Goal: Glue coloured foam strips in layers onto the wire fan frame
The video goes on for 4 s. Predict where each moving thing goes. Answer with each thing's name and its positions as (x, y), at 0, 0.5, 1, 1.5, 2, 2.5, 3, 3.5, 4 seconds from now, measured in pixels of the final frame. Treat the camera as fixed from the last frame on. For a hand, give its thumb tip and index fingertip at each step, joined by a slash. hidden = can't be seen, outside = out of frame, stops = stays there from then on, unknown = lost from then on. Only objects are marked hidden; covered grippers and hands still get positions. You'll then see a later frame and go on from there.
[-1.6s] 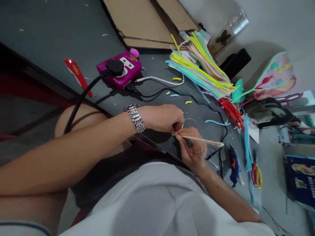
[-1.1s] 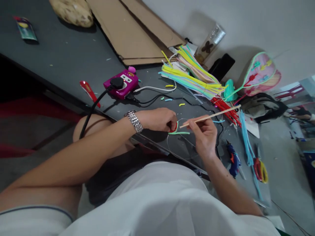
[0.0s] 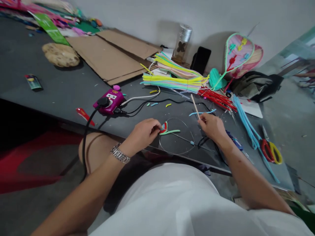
wire fan frame with rainbow strips: (176, 136) (174, 135) (208, 105) (226, 101) (225, 103) (230, 101) (199, 115) (183, 128) (181, 136)
short mint green foam strip: (170, 132) (171, 131) (214, 96) (230, 91) (231, 92) (234, 91) (197, 105) (177, 123) (171, 131)
left hand: (158, 130)/(161, 131) (156, 125)/(155, 127) (168, 87)/(166, 90) (211, 80)/(208, 73) (232, 92)/(223, 90) (216, 68)/(212, 63) (186, 111)/(181, 110) (169, 130)/(166, 134) (169, 135)/(167, 138)
right hand: (200, 121)/(199, 121) (184, 137)/(183, 140) (213, 118)/(208, 116) (228, 112)/(220, 111) (228, 118)/(220, 114) (232, 114)/(222, 112) (212, 115)/(206, 117) (187, 124)/(185, 115) (176, 129)/(178, 132)

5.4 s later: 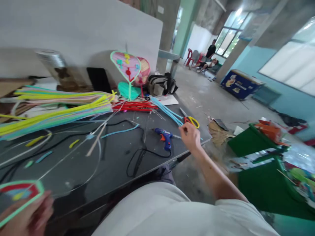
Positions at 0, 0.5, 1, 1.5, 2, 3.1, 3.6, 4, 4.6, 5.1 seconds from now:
wire fan frame with rainbow strips: hidden (54, 162) (54, 162) (60, 163) (62, 161) (63, 170) (64, 173) (64, 176) (68, 178) (75, 174)
red and yellow scissors: (190, 119) (174, 132) (153, 149) (124, 172) (125, 169) (155, 135) (195, 122) (194, 123) (191, 126) (191, 126)
short mint green foam strip: hidden (2, 212) (26, 198) (52, 175) (51, 176) (63, 178) stops

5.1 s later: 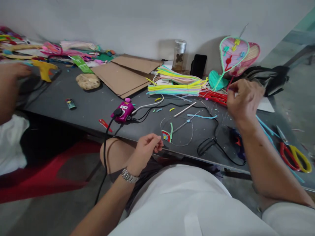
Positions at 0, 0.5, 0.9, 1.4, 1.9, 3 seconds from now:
wire fan frame with rainbow strips: (177, 130) (178, 130) (183, 98) (204, 80) (222, 67) (215, 65)
short mint green foam strip: (172, 129) (172, 129) (161, 124) hidden hidden (176, 129)
left hand: (163, 136)/(161, 144) (153, 132)/(151, 137) (150, 120)/(150, 122) (183, 125)/(182, 121) (185, 114)/(186, 110) (177, 86)/(172, 81)
right hand: (225, 93)/(220, 90) (192, 118)/(189, 119) (200, 106)/(200, 105) (200, 107)/(201, 106) (207, 104)/(209, 103) (202, 98)/(203, 102)

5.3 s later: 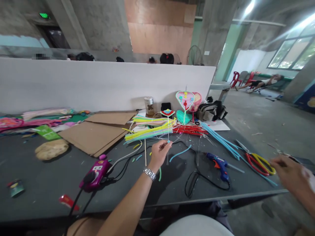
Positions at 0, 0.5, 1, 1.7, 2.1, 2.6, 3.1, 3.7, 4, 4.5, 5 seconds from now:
wire fan frame with rainbow strips: (168, 128) (172, 132) (173, 139) (156, 146) (140, 171) (138, 182) (160, 173) (161, 173) (162, 176) (164, 174) (165, 173)
short mint green foam strip: (160, 174) (160, 174) (160, 174) (160, 174) (160, 174) (158, 172) (155, 164) (148, 170) (150, 171) (155, 167) (157, 167)
left hand: (172, 143)/(172, 145) (174, 148)/(174, 150) (161, 140)/(169, 137) (152, 134)/(152, 137) (126, 156)/(124, 158) (125, 169)/(123, 172) (146, 159)/(147, 162) (148, 166)/(148, 169) (146, 166)/(145, 171) (148, 166)/(148, 171) (151, 167)/(151, 172)
right hand: (267, 158)/(273, 165) (188, 116)/(187, 119) (180, 122)/(183, 128) (161, 122)/(167, 130) (177, 145)/(180, 149) (164, 171)/(163, 174) (162, 162)/(155, 165) (152, 168)/(150, 174) (158, 169)/(156, 172) (166, 159)/(163, 163) (166, 157)/(165, 159)

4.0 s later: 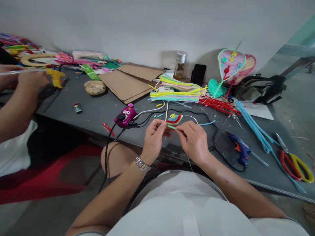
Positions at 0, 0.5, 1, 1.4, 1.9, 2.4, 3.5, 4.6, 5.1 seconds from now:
wire fan frame with rainbow strips: (181, 136) (183, 135) (185, 135) (180, 134) (176, 134) (176, 135) (178, 133) (178, 141) (177, 141)
short mint green foam strip: (172, 127) (177, 126) (179, 126) (180, 123) (180, 125) (180, 122) (180, 121) (180, 130) (178, 130)
left hand: (168, 121)/(166, 126) (170, 123)/(168, 127) (173, 124)/(171, 129) (178, 127)/(172, 129) (174, 123)/(169, 126) (178, 123)/(178, 120) (172, 120)/(164, 108) (184, 132)/(182, 129) (183, 131)/(180, 133)
right hand: (178, 129)/(176, 131) (188, 123)/(184, 126) (189, 121)/(188, 123) (191, 121)/(189, 122) (189, 126)/(188, 127) (187, 126)/(186, 127) (190, 125)/(190, 127) (191, 133)/(189, 136) (190, 134)/(187, 137)

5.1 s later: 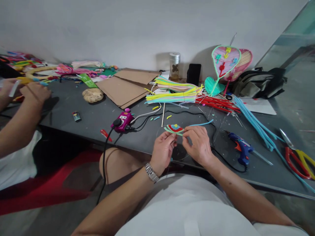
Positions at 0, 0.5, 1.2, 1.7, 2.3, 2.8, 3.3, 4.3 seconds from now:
wire fan frame with rainbow strips: (172, 144) (176, 143) (170, 143) (172, 144) (160, 121) (170, 112) (172, 114) (172, 115)
short mint green foam strip: (173, 132) (175, 133) (170, 132) (169, 132) (192, 135) stops
bundle of yellow and pastel foam strips: (174, 91) (174, 91) (174, 91) (174, 91) (174, 91) (174, 91) (173, 91) (174, 82)
left hand: (178, 134)/(175, 135) (178, 134)/(176, 136) (175, 134)/(173, 133) (173, 134)/(171, 133) (157, 106)/(156, 107) (170, 100)/(167, 104) (173, 102)/(170, 107) (174, 103)/(172, 109)
right hand: (186, 136)/(183, 139) (187, 135)/(185, 135) (179, 135)/(178, 136) (184, 134)/(182, 136) (200, 135)/(198, 138) (203, 114)/(201, 115) (185, 100)/(184, 94) (175, 86)/(173, 87)

